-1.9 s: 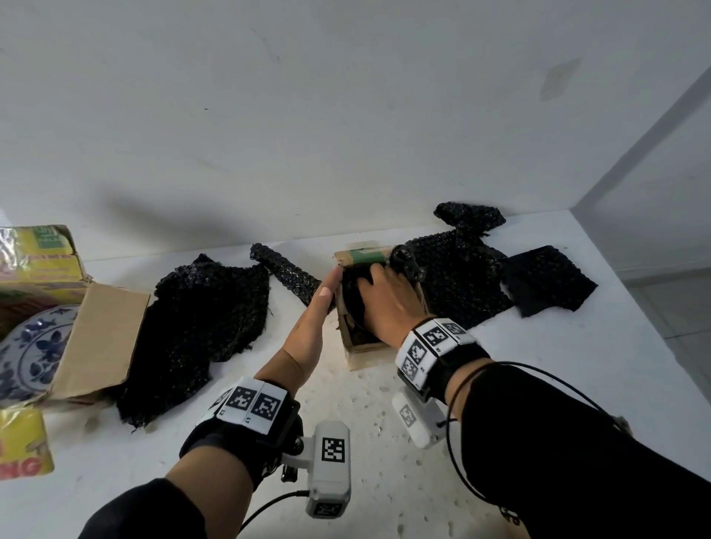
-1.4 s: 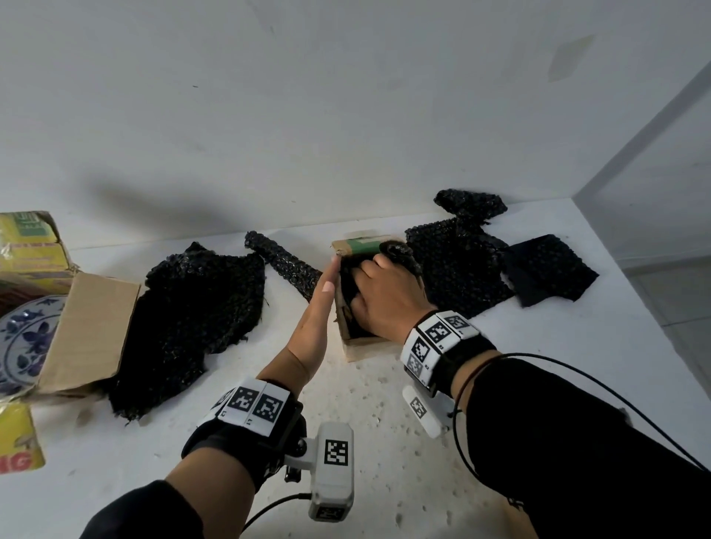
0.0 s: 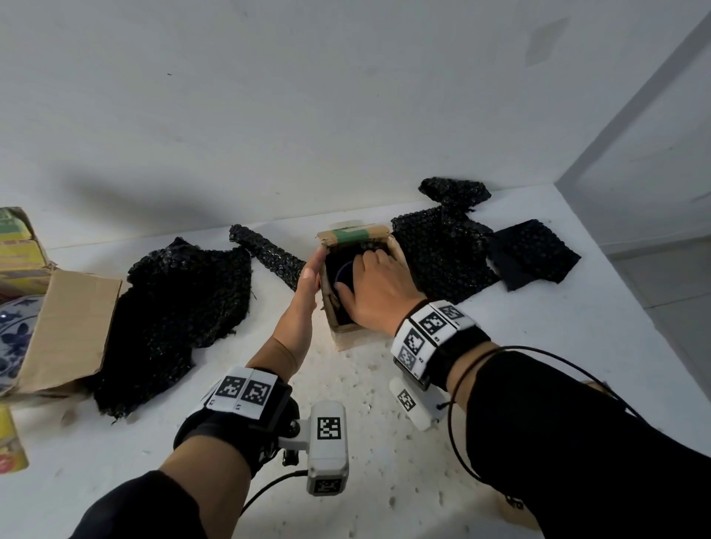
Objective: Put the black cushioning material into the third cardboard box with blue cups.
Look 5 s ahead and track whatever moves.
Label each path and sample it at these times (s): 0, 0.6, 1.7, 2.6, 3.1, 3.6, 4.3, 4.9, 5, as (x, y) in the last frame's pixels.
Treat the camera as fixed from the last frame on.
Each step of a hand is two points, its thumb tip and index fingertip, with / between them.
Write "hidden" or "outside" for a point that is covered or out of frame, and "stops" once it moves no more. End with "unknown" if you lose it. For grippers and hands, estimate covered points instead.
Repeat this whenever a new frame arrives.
small brown cardboard box: (358, 293) (362, 293) (376, 282) (376, 282) (376, 282) (365, 295) (360, 284) stops
small black bubble wrap piece: (533, 253) (533, 253) (542, 245) (574, 230) (411, 247) (366, 261) (368, 252) (360, 251) (359, 250)
left hand: (311, 267)/(327, 243) (315, 271)/(326, 247) (538, 263)/(535, 231) (523, 236)/(538, 221) (379, 260)/(387, 249) (337, 289)/(333, 254) (316, 275)/(331, 257) (311, 273)/(333, 258) (311, 271)/(334, 257)
right hand: (338, 281)/(360, 262) (341, 279)/(351, 266) (536, 264)/(526, 226) (557, 244)/(572, 226) (425, 246)/(415, 236) (397, 286)/(389, 278) (366, 284)/(384, 257) (369, 273)/(376, 272) (370, 272)/(375, 267)

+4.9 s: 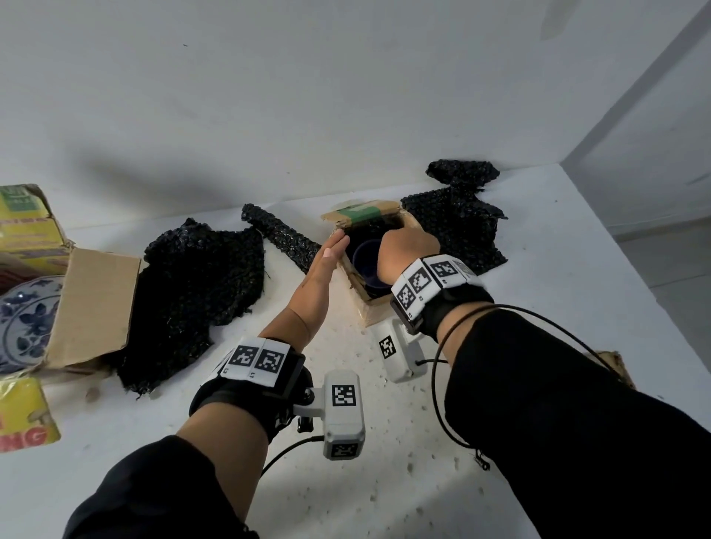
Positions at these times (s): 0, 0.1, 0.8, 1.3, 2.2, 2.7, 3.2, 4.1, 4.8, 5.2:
small brown cardboard box: (371, 264) (372, 264) (377, 262) (373, 264) (379, 266) (390, 266) (389, 250) (389, 250) (389, 250) (391, 268)
small black bubble wrap piece: (475, 213) (475, 213) (475, 213) (475, 213) (475, 213) (475, 213) (477, 194) (470, 182) (376, 258) (363, 283)
left hand: (329, 249)/(349, 235) (330, 248)/(350, 234) (333, 252)/(351, 237) (337, 251)/(351, 237) (329, 243)/(345, 230) (343, 228)/(359, 222) (505, 196)/(490, 178) (464, 187)/(480, 171) (368, 260)/(386, 250) (362, 255)/(369, 226)
right hand: (384, 251)/(389, 250) (384, 249)/(388, 245) (381, 279)/(408, 230) (376, 249)/(384, 235) (362, 247)/(375, 245) (368, 242)/(369, 227) (520, 194)/(490, 180) (506, 180)/(491, 171) (410, 254)/(394, 254) (390, 277)/(385, 290)

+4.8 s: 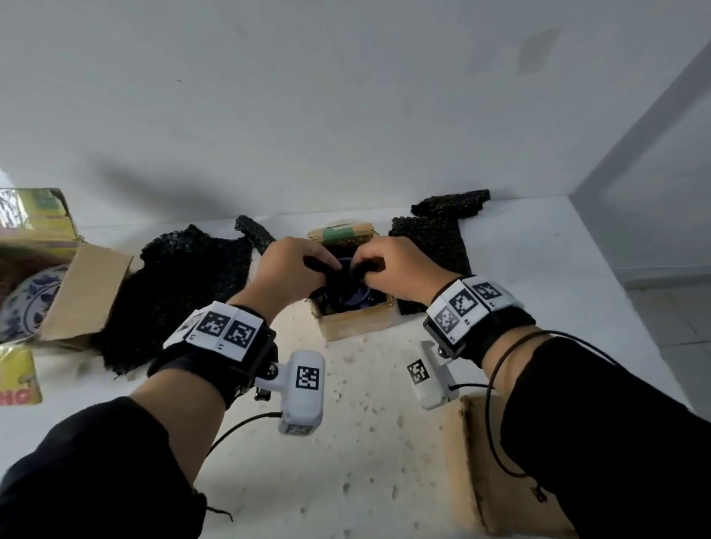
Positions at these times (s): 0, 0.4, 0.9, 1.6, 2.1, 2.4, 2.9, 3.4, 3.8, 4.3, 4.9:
small brown cardboard box: (350, 289) (343, 286) (340, 282) (345, 279) (347, 280) (349, 280) (354, 236) (354, 236) (354, 236) (354, 236) (342, 281)
small black bubble wrap piece: (342, 276) (327, 298) (328, 307) hidden hidden hidden hidden hidden hidden hidden hidden
small black bubble wrap piece: (450, 204) (450, 204) (450, 204) (450, 204) (450, 204) (450, 204) (443, 206) (444, 221) (453, 200) (396, 198) (341, 250)
left hand: (325, 277)/(340, 269) (312, 271)/(327, 244) (309, 265)/(311, 244) (307, 260)/(313, 246) (311, 250)/(317, 248) (304, 244)/(320, 234) (439, 204)/(439, 184) (445, 227)/(440, 198) (448, 197)/(450, 187) (382, 186)/(381, 172) (306, 252)/(312, 234)
right hand: (364, 275)/(349, 274) (346, 295)/(345, 308) (331, 300)/(346, 312) (317, 299)/(332, 314) (308, 295)/(333, 308) (340, 265)/(335, 288) (463, 213)/(451, 198) (467, 228)/(456, 209) (476, 202)/(468, 192) (419, 198)/(403, 183) (358, 272)/(352, 269)

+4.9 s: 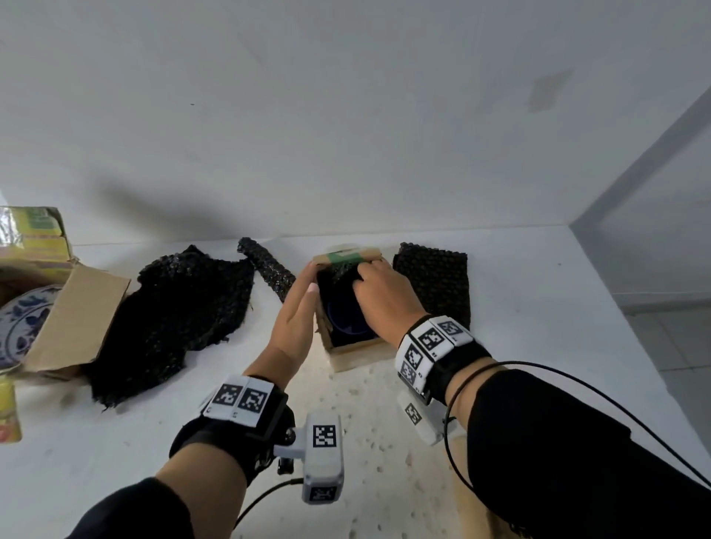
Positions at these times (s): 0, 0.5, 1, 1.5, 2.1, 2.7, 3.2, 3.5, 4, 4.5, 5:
rectangular black bubble wrap sheet: (435, 282) (435, 282) (435, 282) (435, 282) (435, 282) (441, 294) (430, 296) (448, 291) (407, 263) (366, 302) (365, 308)
left hand: (317, 280)/(322, 261) (312, 263)/(327, 263) (306, 272)/(326, 266) (309, 279)/(326, 266) (310, 278)/(326, 266) (455, 266)/(441, 248) (439, 304)/(404, 277) (447, 273)/(417, 260) (375, 262)/(351, 237) (323, 302)/(313, 291) (305, 280)/(317, 271)
right hand: (367, 300)/(361, 297) (349, 301)/(349, 295) (335, 309)/(337, 285) (326, 303)/(332, 296) (343, 295)/(343, 278) (485, 293)/(483, 289) (461, 292)/(464, 300) (477, 282)/(477, 286) (448, 261)/(450, 253) (389, 299)/(405, 296) (330, 326)/(326, 279)

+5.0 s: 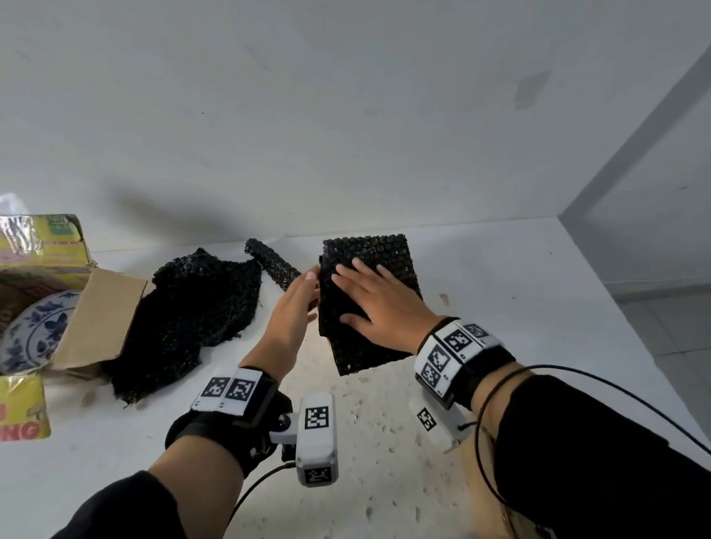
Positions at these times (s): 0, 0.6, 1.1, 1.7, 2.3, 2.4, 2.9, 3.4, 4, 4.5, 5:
small brown cardboard box: hidden (355, 303) (358, 304) (358, 305) (356, 306) (356, 305) (361, 305) (364, 307) (367, 305) (367, 299) (369, 312)
rectangular black bubble wrap sheet: (370, 300) (363, 287) (362, 288) (360, 300) (348, 296) (348, 293) (350, 292) (357, 303) (363, 303) (363, 303) hidden
left hand: (315, 272)/(325, 264) (298, 281)/(322, 270) (304, 279)/(324, 267) (314, 278)/(322, 269) (314, 282)/(324, 266) (314, 285)/(324, 267) (319, 287)/(324, 269) (323, 289)/(329, 269) (323, 290)/(329, 270) (319, 279)/(331, 267) (343, 303)/(337, 283)
right hand: (340, 315)/(333, 272) (327, 324)/(329, 284) (342, 329)/(330, 288) (382, 317)/(338, 287) (353, 302)/(352, 272) (343, 308)/(362, 269) (341, 316)/(356, 280) (381, 314)/(362, 283) (370, 272)/(346, 261) (390, 227)/(409, 225) (410, 304)/(391, 283)

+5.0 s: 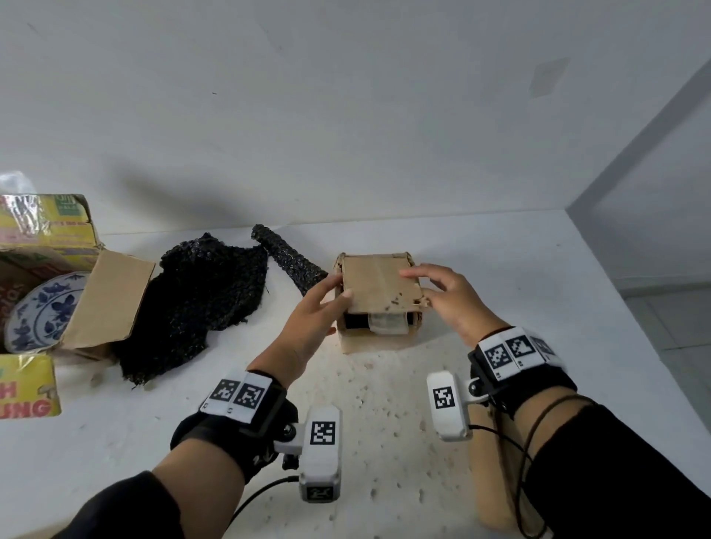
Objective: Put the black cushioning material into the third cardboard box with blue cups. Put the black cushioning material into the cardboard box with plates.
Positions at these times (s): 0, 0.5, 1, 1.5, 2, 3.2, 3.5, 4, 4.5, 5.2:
small brown cardboard box: (378, 300) (374, 294) (374, 297) (376, 299) (377, 298) (392, 298) stops
rolled black bubble wrap: (290, 259) (290, 259) (290, 259) (290, 259) (290, 259) (287, 260) (285, 244) (199, 215) (37, 275) (20, 276)
left hand: (353, 290)/(346, 270) (354, 329)/(341, 277) (351, 330)/(340, 278) (353, 330)/(341, 278) (354, 329)/(340, 277) (282, 265)/(292, 258) (273, 244)/(286, 238) (139, 260)/(116, 205) outside outside
right hand: (419, 292)/(400, 272) (362, 335)/(397, 282) (357, 346)/(398, 284) (367, 341)/(398, 287) (394, 343)/(397, 288) (296, 284)/(304, 267) (286, 247)/(298, 238) (221, 231)/(239, 222) (80, 267)/(65, 259) (18, 293)/(27, 286)

